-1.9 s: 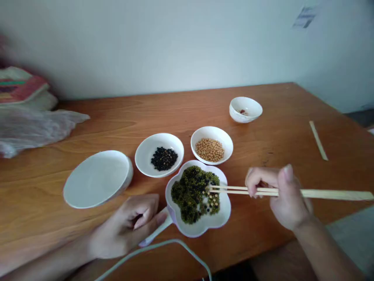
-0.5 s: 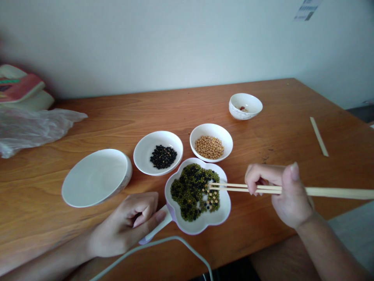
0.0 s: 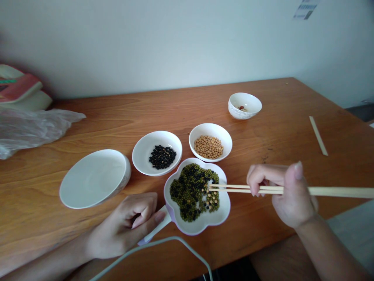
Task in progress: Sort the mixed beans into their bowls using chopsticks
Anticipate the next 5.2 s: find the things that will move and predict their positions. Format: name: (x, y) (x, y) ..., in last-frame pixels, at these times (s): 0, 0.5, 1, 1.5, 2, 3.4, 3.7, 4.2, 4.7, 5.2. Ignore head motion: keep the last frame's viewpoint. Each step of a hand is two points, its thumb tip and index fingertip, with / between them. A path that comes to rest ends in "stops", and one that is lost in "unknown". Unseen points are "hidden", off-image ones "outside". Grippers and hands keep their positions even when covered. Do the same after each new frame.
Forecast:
wooden chopsticks: (291, 190) (289, 190) (289, 190) (289, 192) (289, 192) (286, 193) (282, 192) (281, 192) (295, 173) (310, 176)
yellow soybean: hidden hidden hidden hidden hidden hidden hidden (205, 197) (225, 153) hidden
left hand: (157, 214)/(136, 227) (158, 215)/(136, 228) (158, 214)/(137, 227) (157, 215)/(137, 227) (157, 215)/(136, 227) (159, 214)/(137, 227) (159, 213)/(136, 227) (158, 214)/(137, 227) (159, 214)/(141, 226) (159, 212)/(142, 222)
right hand: (298, 167)/(257, 200) (290, 166)/(256, 198) (287, 167)/(253, 198) (289, 171)/(253, 200) (295, 169)/(257, 201) (291, 166)/(257, 204) (278, 168)/(252, 203) (276, 168)/(252, 205) outside/(301, 182) (347, 145)/(267, 172)

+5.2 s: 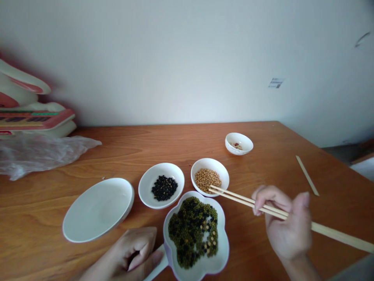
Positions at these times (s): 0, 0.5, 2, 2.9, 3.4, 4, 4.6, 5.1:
wooden chopsticks: (291, 219) (278, 219) (266, 237) (269, 234) (277, 240) (277, 241) (274, 240) (273, 239)
right hand: (310, 194)/(259, 212) (298, 194)/(262, 225) (262, 217)/(248, 248) (280, 212)/(256, 247) (280, 221)/(256, 249) (275, 220)/(252, 249) (270, 219)/(247, 247) (267, 216)/(246, 246)

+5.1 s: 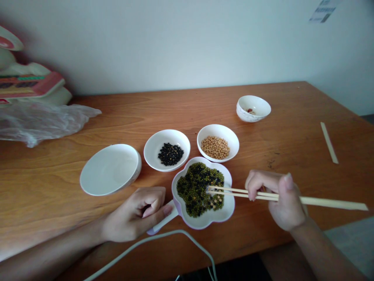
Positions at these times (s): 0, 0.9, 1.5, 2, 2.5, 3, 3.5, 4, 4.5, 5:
wooden chopsticks: (286, 199) (293, 193) (307, 187) (297, 202) (294, 201) (293, 202) (290, 209) (290, 197) stops
right hand: (283, 179)/(253, 204) (330, 171)/(269, 198) (360, 163)/(287, 189) (294, 177)/(264, 211) (308, 178)/(270, 213) (286, 177)/(262, 215) (283, 190)/(263, 215) (302, 175)/(263, 202) (309, 173)/(266, 203) (302, 172)/(262, 202)

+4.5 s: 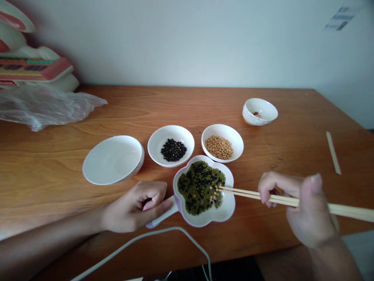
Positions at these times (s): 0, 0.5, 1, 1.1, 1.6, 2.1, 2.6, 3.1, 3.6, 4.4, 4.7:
wooden chopsticks: (296, 203) (297, 202) (298, 203) (299, 203) (301, 204) (330, 187) (294, 201) (288, 203) (288, 205) (302, 207) (300, 208)
yellow soybean: hidden hidden hidden hidden (217, 187) (249, 145) hidden hidden hidden hidden hidden
right hand: (317, 180)/(268, 207) (309, 179)/(263, 205) (297, 179)/(259, 205) (293, 180)/(258, 204) (288, 178)/(259, 205) outside/(322, 202) (293, 178)/(260, 208) (290, 182)/(253, 205) (285, 184)/(252, 206) (304, 190)/(261, 209) (297, 188)/(259, 209)

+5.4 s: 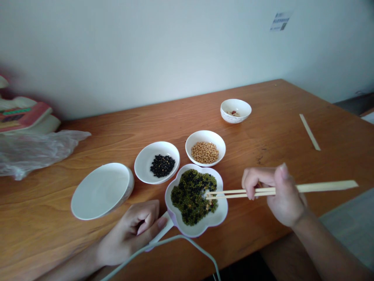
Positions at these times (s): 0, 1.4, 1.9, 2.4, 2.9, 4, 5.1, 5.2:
wooden chopsticks: (281, 190) (271, 197) (271, 197) (271, 195) (297, 179) (278, 194) (274, 197) (276, 197)
yellow soybean: hidden hidden hidden (206, 210) (217, 149) hidden hidden hidden
right hand: (281, 167)/(253, 202) (256, 180)/(247, 212) (266, 177)/(247, 212) (264, 173)/(248, 210) outside/(283, 180) (275, 173)/(250, 208) (266, 180)/(249, 213) (267, 179)/(250, 213)

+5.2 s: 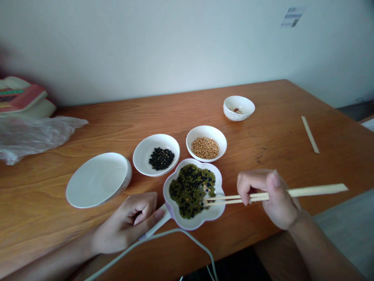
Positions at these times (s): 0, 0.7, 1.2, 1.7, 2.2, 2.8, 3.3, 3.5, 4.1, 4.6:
wooden chopsticks: (276, 195) (297, 173) (277, 189) (271, 190) (274, 190) (272, 192) (272, 191) (279, 190) (273, 191) (273, 192)
right hand: (269, 177)/(248, 209) (365, 151)/(277, 168) (275, 168)/(248, 198) (266, 170)/(243, 199) (273, 169)/(246, 198) (273, 174)/(246, 203) (272, 172)/(245, 202) (282, 167)/(250, 200) (274, 173)/(246, 203) (271, 172)/(245, 203)

